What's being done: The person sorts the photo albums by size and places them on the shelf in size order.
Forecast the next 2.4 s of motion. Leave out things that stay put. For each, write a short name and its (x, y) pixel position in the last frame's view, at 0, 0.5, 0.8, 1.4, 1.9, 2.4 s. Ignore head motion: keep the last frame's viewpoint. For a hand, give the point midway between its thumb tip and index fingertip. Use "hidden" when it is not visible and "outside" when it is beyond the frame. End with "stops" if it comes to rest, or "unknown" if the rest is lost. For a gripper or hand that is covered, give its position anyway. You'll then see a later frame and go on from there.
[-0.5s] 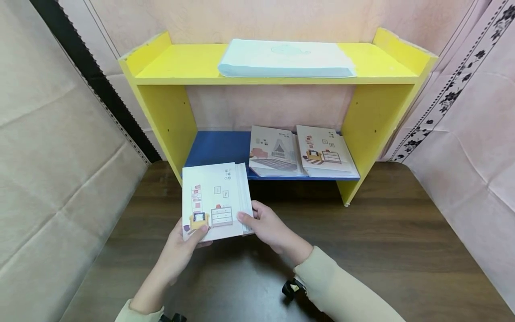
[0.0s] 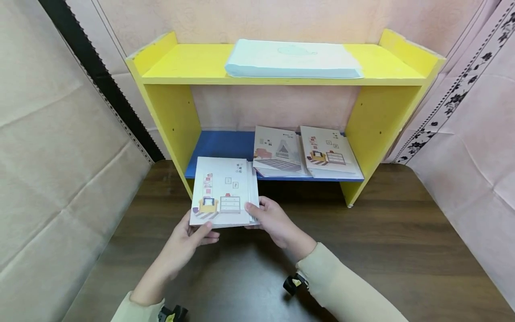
stack of white illustrated photo albums: (224, 191) (225, 184) (227, 183) (229, 177) (229, 168) (231, 159)
left hand: (209, 215) (206, 204) (210, 205) (212, 198) (210, 187) (214, 175)
right hand: (244, 203) (238, 212) (242, 209) (245, 204) (245, 195) (248, 186)

